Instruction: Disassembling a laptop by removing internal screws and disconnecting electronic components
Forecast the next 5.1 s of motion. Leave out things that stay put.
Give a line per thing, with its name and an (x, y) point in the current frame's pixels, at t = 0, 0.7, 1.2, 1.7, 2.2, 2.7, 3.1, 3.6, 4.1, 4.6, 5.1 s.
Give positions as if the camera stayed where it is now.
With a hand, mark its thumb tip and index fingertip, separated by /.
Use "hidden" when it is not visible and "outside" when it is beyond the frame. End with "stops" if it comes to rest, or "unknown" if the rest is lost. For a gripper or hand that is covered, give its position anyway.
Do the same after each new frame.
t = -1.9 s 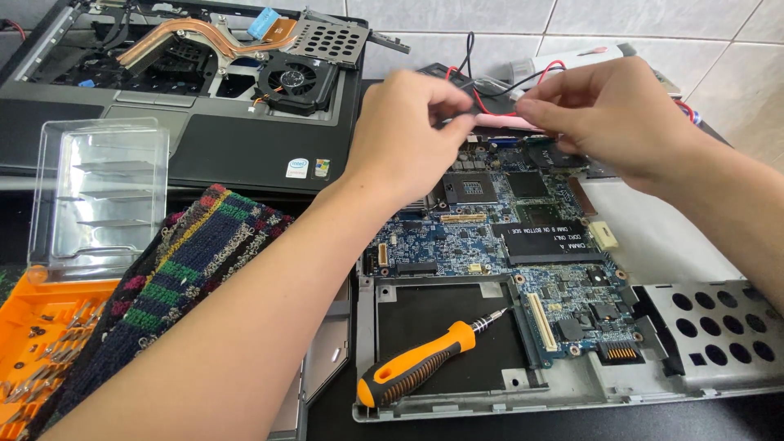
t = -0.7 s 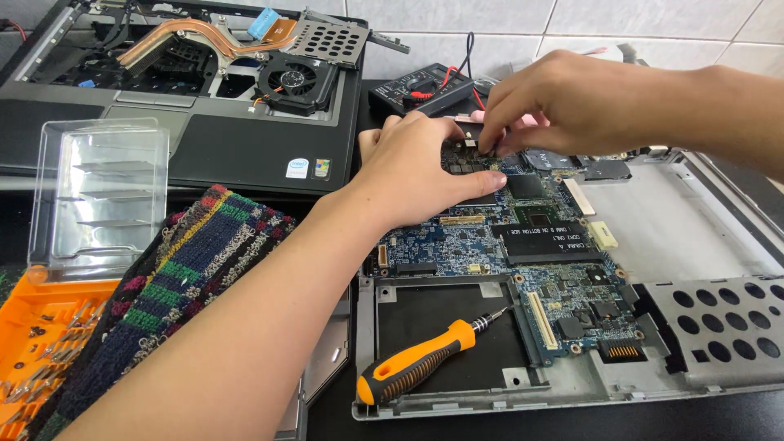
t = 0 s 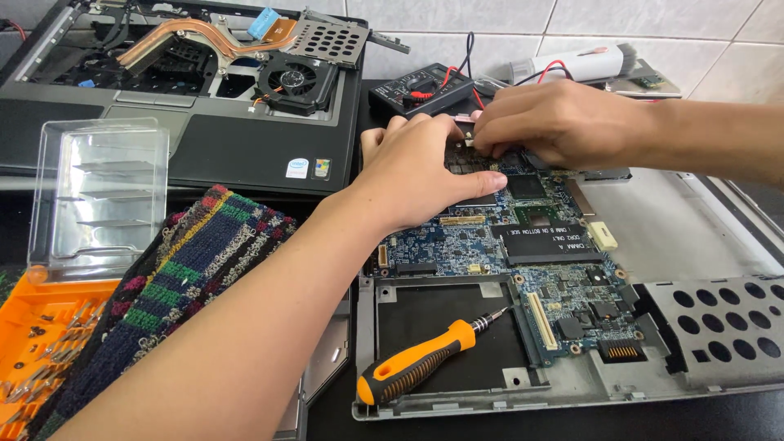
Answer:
right hand: (515, 124)/(487, 154) (514, 147)/(486, 152) (510, 131)/(493, 154) (519, 132)/(492, 151) (528, 108)/(516, 109) (486, 148)/(499, 155) (488, 149)/(494, 147) (490, 147)/(495, 147) (495, 143)/(493, 146) (498, 148)/(486, 146) (486, 143)/(483, 150)

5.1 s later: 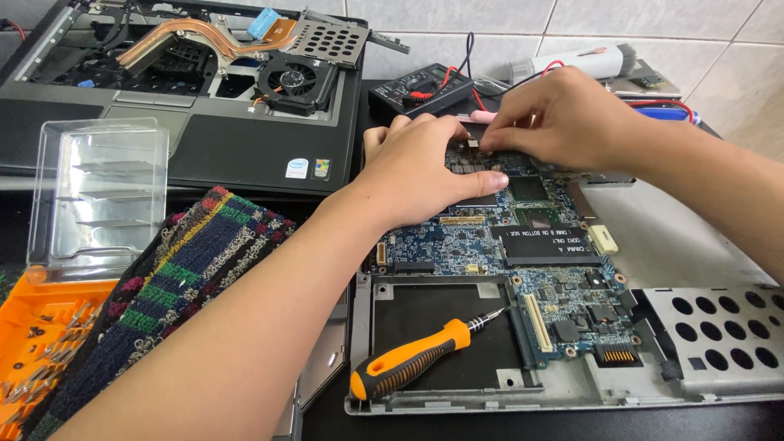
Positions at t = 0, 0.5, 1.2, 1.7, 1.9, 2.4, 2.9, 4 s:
small silver screw: hidden hidden (498, 145) (513, 122) (505, 128) (532, 89) (531, 84) (489, 148)
right hand: (485, 143)/(483, 149) (498, 155)/(482, 146) (504, 146)/(498, 145) (519, 124)/(515, 122) (512, 128)/(510, 122) (537, 87)/(534, 105) (542, 85)/(538, 92) (507, 150)/(491, 147)

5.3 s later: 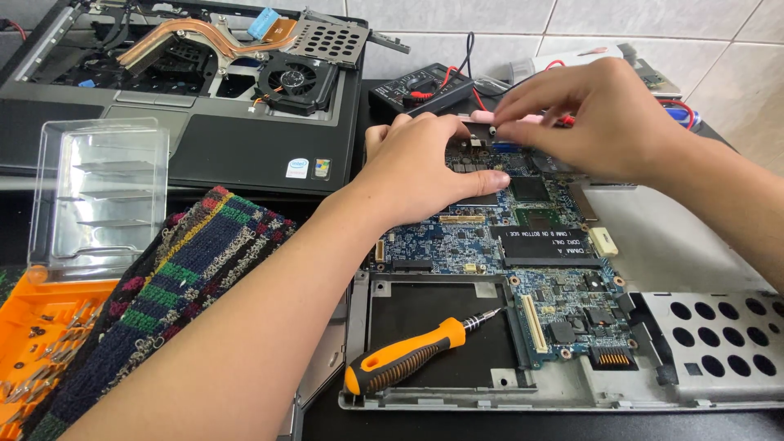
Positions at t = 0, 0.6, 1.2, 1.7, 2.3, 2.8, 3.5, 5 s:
left hand: (509, 180)/(492, 121) (513, 180)/(474, 133) (502, 175)/(460, 126) (461, 146)/(457, 132) (457, 147)/(456, 164) (457, 141)/(440, 168) (419, 151)/(446, 156) (459, 97)/(461, 131)
right hand: (506, 132)/(494, 125) (498, 173)/(491, 167) (479, 126)/(461, 137) (479, 125)/(463, 133) (485, 119)/(462, 129) (482, 119)/(466, 131) (474, 126)/(464, 135) (472, 111)/(469, 109)

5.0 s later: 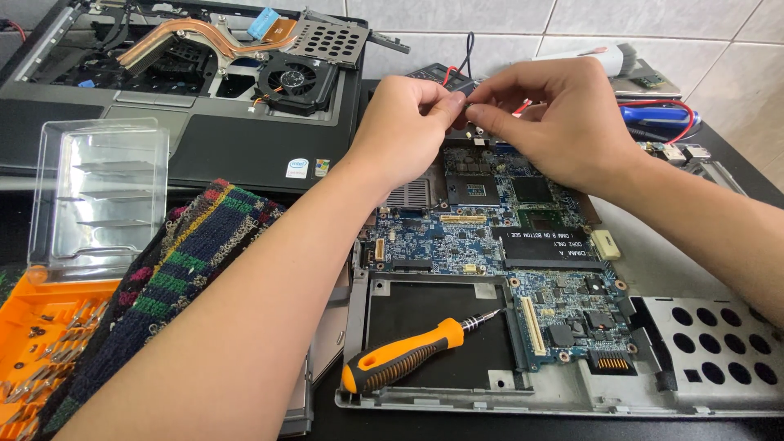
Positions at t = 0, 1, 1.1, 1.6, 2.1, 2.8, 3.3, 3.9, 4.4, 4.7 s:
small silver screw: (466, 107) (473, 132) stops
left hand: (460, 96)/(461, 130) (459, 142)/(462, 155) (460, 141)/(461, 155) (459, 141)/(460, 155) (458, 141)/(460, 153) (433, 141)/(433, 151) (443, 136)/(428, 127) (444, 101)/(439, 112) (442, 85)/(439, 126) (461, 102)/(447, 121)
right hand: (472, 111)/(470, 108) (511, 123)/(492, 117) (511, 122)/(491, 116) (518, 118)/(510, 119) (520, 88)/(506, 106) (482, 151)/(463, 147) (485, 100)/(469, 126) (485, 81)/(478, 123) (488, 76)/(475, 120) (488, 73)/(473, 118)

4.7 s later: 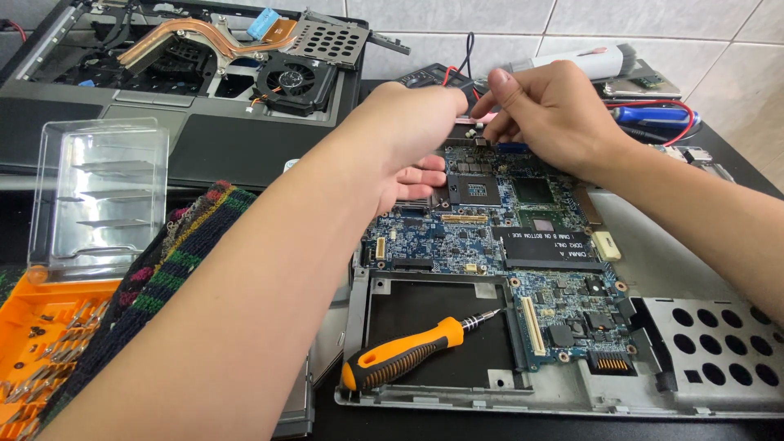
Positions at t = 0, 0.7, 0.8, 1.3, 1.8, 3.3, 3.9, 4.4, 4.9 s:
orange and black screwdriver: (410, 350) (410, 350) (410, 350) (410, 350) (410, 350) (576, 174) (573, 178) (551, 193) (551, 190)
left hand: (460, 102)/(446, 122) (443, 153)/(453, 170) (448, 153)/(461, 166) (457, 151)/(495, 170) (455, 152)/(488, 167) (440, 155)/(462, 167) (448, 156)/(464, 172) (465, 153)/(446, 153) (469, 154)/(458, 146)
right hand: (488, 73)/(473, 118) (565, 105)/(556, 119) (568, 104)/(559, 119) (569, 108)/(557, 122) (455, 389)/(400, 327) (525, 177)/(535, 171) (541, 170)/(534, 165) (526, 182)/(529, 198) (527, 192)/(521, 184)

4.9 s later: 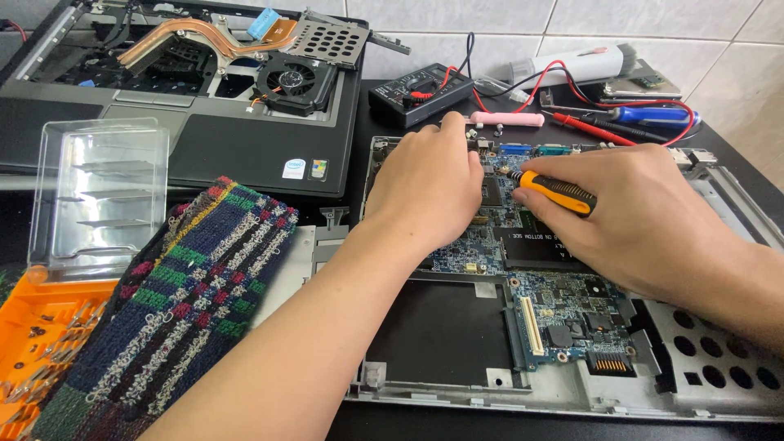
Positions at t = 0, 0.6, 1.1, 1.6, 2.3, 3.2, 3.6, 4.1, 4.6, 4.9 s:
orange and black screwdriver: (551, 190) (555, 160) (560, 181) (560, 183) (560, 184) (585, 152) (578, 158) (588, 148) (609, 120) (594, 118)
left hand: (469, 153)/(458, 146) (469, 157)/(459, 144) (466, 153)/(458, 148) (468, 155)/(460, 144) (473, 154)/(461, 143) (467, 153)/(456, 153) (468, 153)/(455, 150) (427, 170)/(446, 159) (436, 165)/(446, 161) (448, 157)/(447, 163)
right hand: (527, 191)/(521, 183) (529, 160)/(526, 145) (536, 182)/(523, 171) (535, 183)/(528, 170) (531, 188)/(525, 166) (553, 150)/(539, 152) (541, 160)/(530, 160) (549, 147)/(540, 147) (571, 115)/(568, 112) (573, 124)/(566, 115)

